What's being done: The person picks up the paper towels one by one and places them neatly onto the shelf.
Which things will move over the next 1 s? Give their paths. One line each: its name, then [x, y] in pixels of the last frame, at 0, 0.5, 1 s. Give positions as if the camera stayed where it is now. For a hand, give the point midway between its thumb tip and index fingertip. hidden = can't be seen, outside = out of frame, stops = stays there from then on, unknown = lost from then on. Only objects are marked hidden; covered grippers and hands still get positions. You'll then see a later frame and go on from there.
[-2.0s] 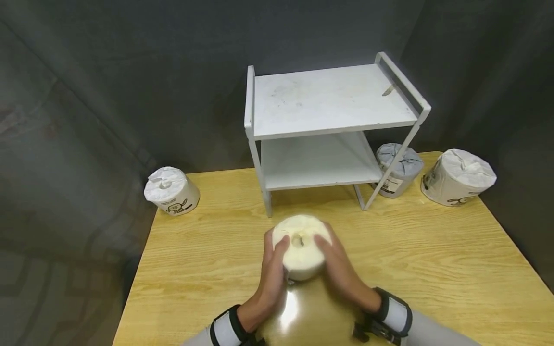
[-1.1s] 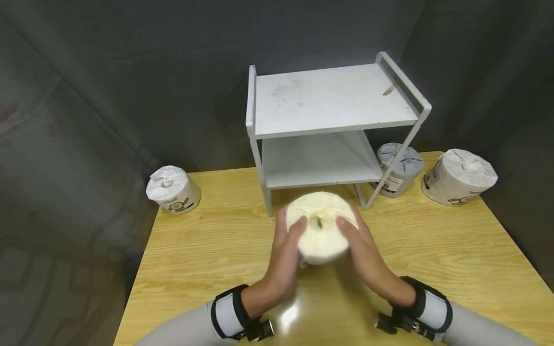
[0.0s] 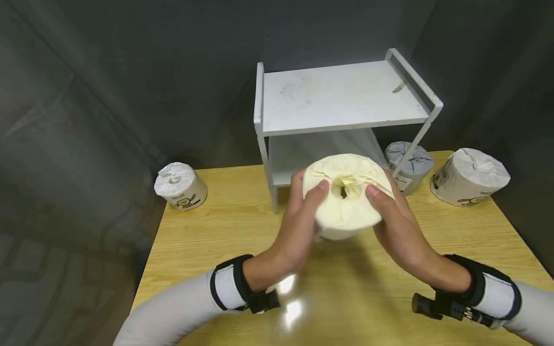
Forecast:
cream-wrapped paper roll with brown band: [346, 196] [356, 174] [367, 148]
left hand: [327, 176] [335, 148] [345, 119]
right hand: [368, 175] [380, 147] [392, 113]

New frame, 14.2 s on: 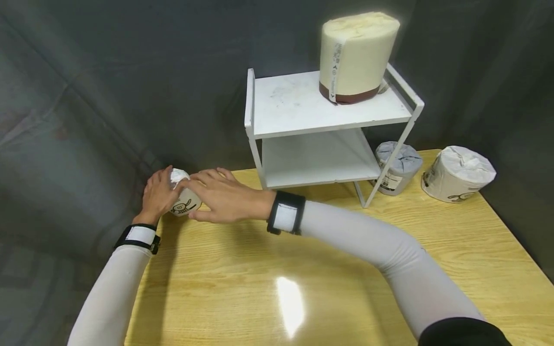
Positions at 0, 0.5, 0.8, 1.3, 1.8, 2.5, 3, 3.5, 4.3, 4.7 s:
white-wrapped paper roll with black print: [182, 193] [183, 194] [184, 195] [189, 201] [197, 209] [205, 218] [211, 225] [214, 231] [208, 229] [209, 228]
left hand: [177, 171] [176, 173] [177, 174] [181, 180] [189, 189] [199, 200] [206, 208] [206, 212] [173, 216] [177, 223]
right hand: [184, 200] [188, 205] [192, 209] [200, 211] [206, 214] [211, 214] [213, 211] [217, 208] stops

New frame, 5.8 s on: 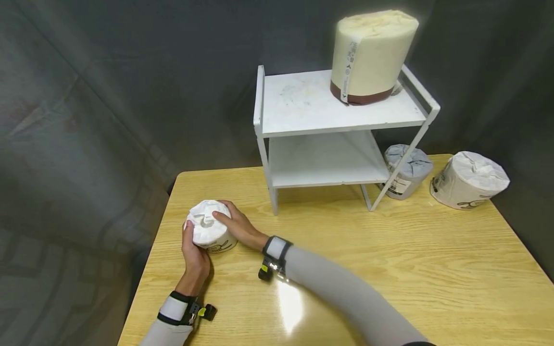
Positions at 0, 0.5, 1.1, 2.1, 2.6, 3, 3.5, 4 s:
white-wrapped paper roll with black print: [211, 227] [211, 227] [211, 227] [211, 227] [209, 225] [206, 224] [201, 221] [197, 217]
left hand: [190, 217] [193, 218] [195, 218] [194, 218] [190, 215] [187, 213] [181, 209] [176, 205]
right hand: [216, 207] [216, 210] [217, 210] [217, 210] [215, 206] [212, 203] [206, 200] [201, 196]

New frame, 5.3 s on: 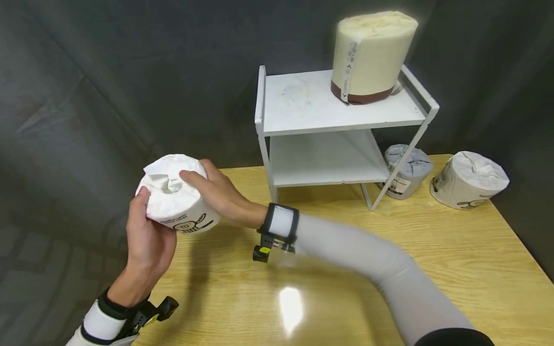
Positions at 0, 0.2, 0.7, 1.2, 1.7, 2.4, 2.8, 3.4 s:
white-wrapped paper roll with black print: [179, 194] [177, 191] [172, 182] [168, 173] [165, 162] [166, 143] [171, 134] hidden
left hand: [154, 178] [152, 174] [144, 163] [140, 152] [137, 137] [135, 114] [139, 105] unknown
right hand: [185, 169] [183, 164] [177, 155] [174, 146] [171, 133] [165, 118] [169, 108] unknown

